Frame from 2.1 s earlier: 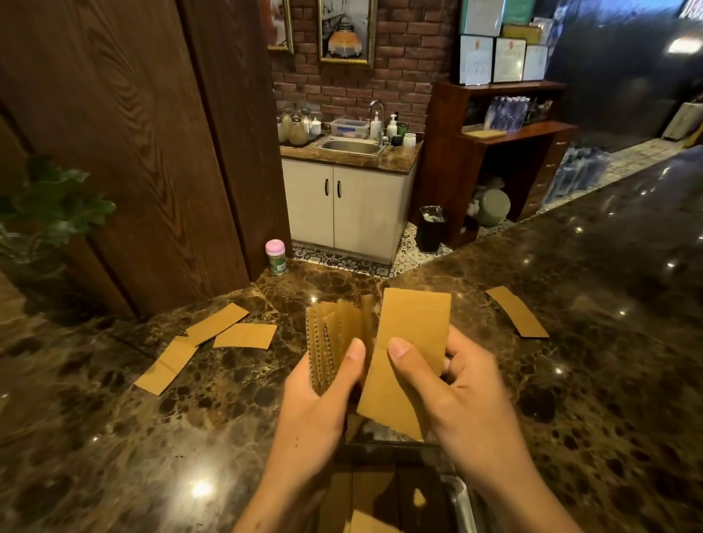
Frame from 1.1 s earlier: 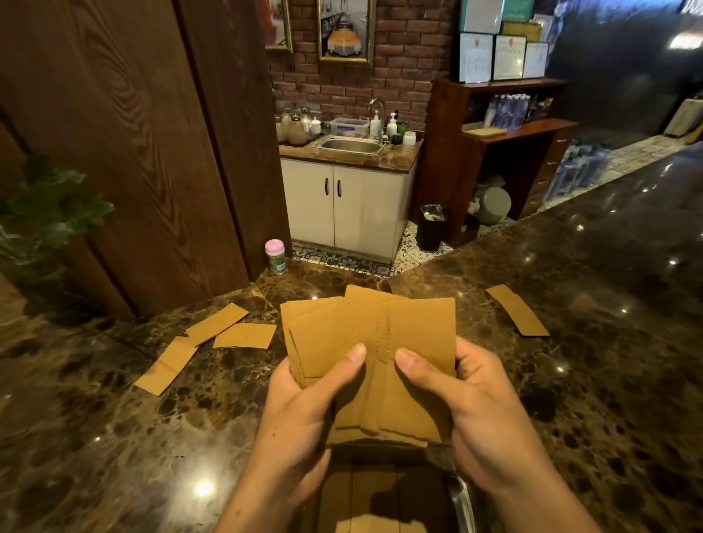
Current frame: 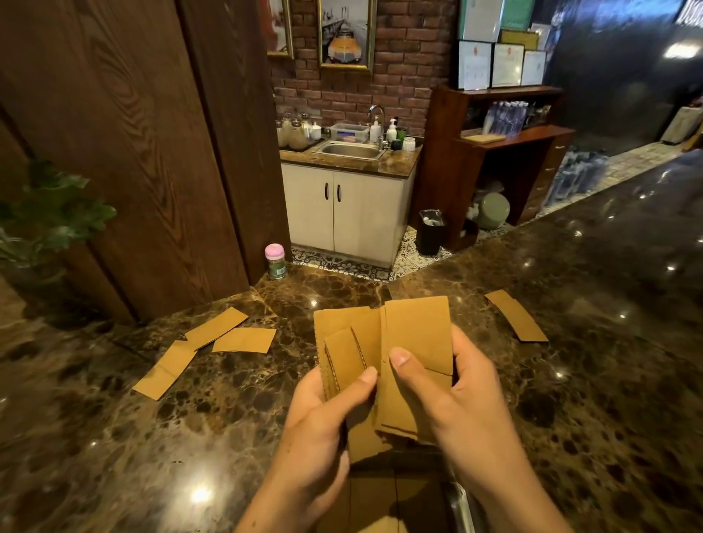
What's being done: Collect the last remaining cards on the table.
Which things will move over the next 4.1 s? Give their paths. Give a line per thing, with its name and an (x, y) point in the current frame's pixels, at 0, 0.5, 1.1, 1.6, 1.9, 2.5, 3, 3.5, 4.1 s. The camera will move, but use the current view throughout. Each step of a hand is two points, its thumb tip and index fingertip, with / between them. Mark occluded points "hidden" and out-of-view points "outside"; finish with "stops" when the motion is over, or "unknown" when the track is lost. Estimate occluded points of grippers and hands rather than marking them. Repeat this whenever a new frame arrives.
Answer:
thick stack of brown cards: (384, 365) (378, 361) (377, 363) (378, 364) (374, 375) (389, 357) (370, 352) (362, 352) (377, 350)
left hand: (376, 369)/(377, 351) (357, 366)/(354, 340) (361, 361)/(353, 336) (366, 358)/(358, 341) (319, 320)/(384, 355) (375, 380)/(363, 348) (352, 370)/(339, 338) (322, 335)/(328, 321) (359, 355)/(355, 336)
right hand: (393, 345)/(398, 324) (419, 351)/(407, 325) (416, 358)/(400, 333) (414, 353)/(399, 323) (420, 404)/(387, 370) (435, 359)/(403, 322) (397, 340)/(392, 340) (398, 333)/(382, 320) (417, 334)/(395, 315)

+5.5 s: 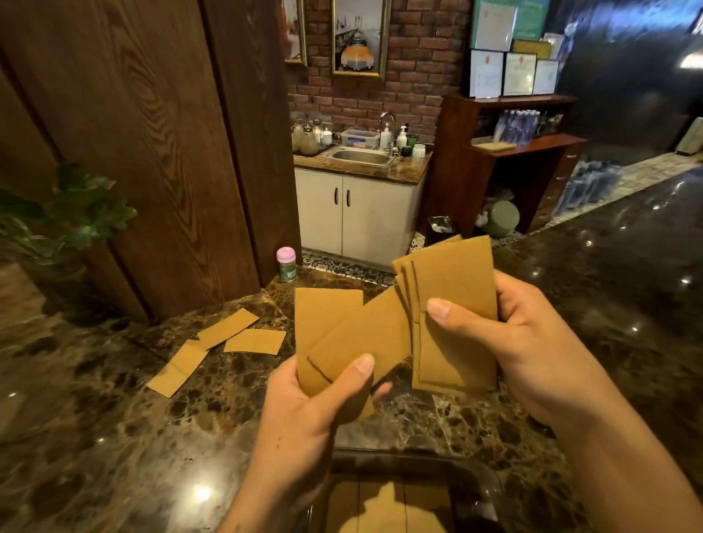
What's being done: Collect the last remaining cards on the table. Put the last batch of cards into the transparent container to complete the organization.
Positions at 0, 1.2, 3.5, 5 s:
thick stack of brown cards: (401, 330) (413, 357) hidden outside
left hand: (378, 360)/(368, 340) (392, 383)/(391, 350) unknown
right hand: (437, 311)/(419, 290) (424, 335)/(404, 326) unknown

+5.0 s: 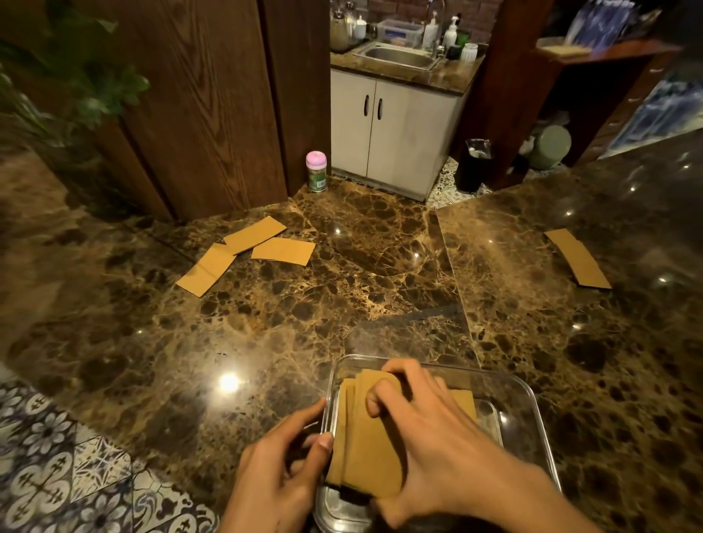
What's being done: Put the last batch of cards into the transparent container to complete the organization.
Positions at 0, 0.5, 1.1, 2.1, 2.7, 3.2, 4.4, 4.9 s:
thick stack of brown cards: (368, 434) (385, 446) (381, 443) (407, 429) (400, 422) (399, 419) hidden hidden
brown cardboard card: (207, 269) (207, 269) (207, 269) (207, 269) (207, 269) (207, 269) (204, 250) (254, 208)
brown cardboard card: (283, 251) (283, 251) (283, 251) (283, 251) (283, 251) (283, 251) (276, 251) (305, 244)
left hand: (327, 445)/(336, 406) (337, 437)/(338, 391) (338, 440)/(345, 395) outside/(399, 479) (385, 484)/(404, 410) (362, 510)/(381, 457) (218, 260)/(188, 239) (271, 220)/(249, 201)
right hand: (374, 518)/(374, 414) (408, 514)/(392, 421) (412, 507)/(394, 417) (420, 501)/(419, 407) (409, 481)/(403, 404) (411, 486)/(400, 418) (271, 264)/(286, 235) (300, 259)/(312, 238)

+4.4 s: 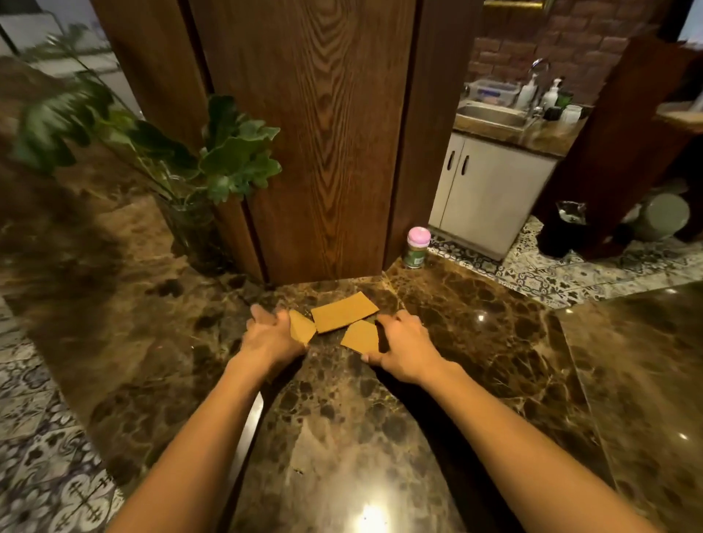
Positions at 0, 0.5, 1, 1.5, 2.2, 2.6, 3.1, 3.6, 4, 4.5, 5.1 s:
brown cardboard card: (292, 327) (352, 287) (415, 298) (465, 330) outside hidden hidden hidden outside outside hidden
brown cardboard card: (366, 339) (401, 335) (448, 328) hidden hidden hidden hidden hidden hidden hidden hidden
left hand: (306, 342)/(277, 310) (367, 305)/(344, 277) (422, 324)/(392, 286) (445, 282)/(467, 302) (695, 423)/outside outside outside outside outside outside outside
right hand: (362, 357)/(379, 321) (395, 357)/(408, 329) (458, 325)/(457, 325) (456, 324)/(466, 325) outside/(701, 419) outside outside outside outside outside outside

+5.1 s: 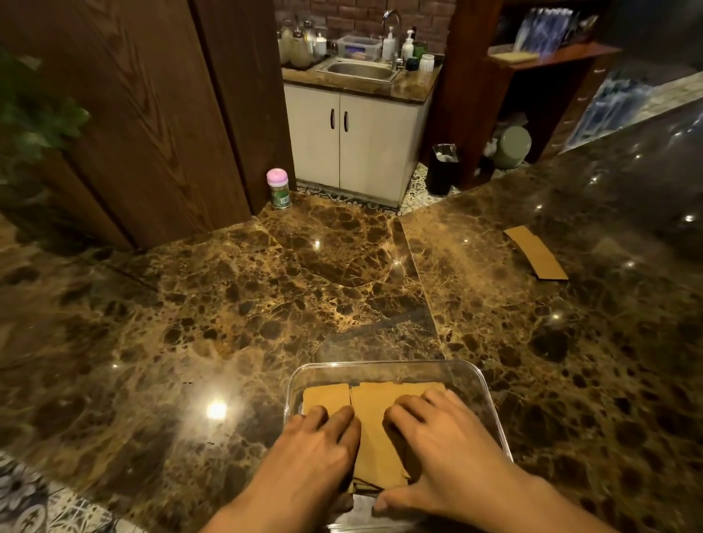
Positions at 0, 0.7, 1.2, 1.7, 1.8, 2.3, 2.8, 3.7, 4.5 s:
thin stack of curved brown cards: (536, 253) (536, 253) (529, 241) (499, 245) (502, 243) (505, 232) (454, 307) (430, 432) (430, 431)
left hand: outside/(337, 458) (411, 384)/(398, 353) (479, 279)/(465, 279) (509, 228)/(493, 232) (513, 227)/(496, 223) (523, 203)/(523, 180) (450, 259)/(461, 226) (377, 491)/(388, 432) (398, 488)/(389, 408)
right hand: (371, 502)/(380, 409) (484, 284)/(496, 277) (515, 253)/(542, 248) (492, 247)/(489, 240) (496, 243)/(490, 235) (493, 285)/(500, 215) (462, 361)/(451, 271) (430, 497)/(403, 397) (432, 501)/(404, 394)

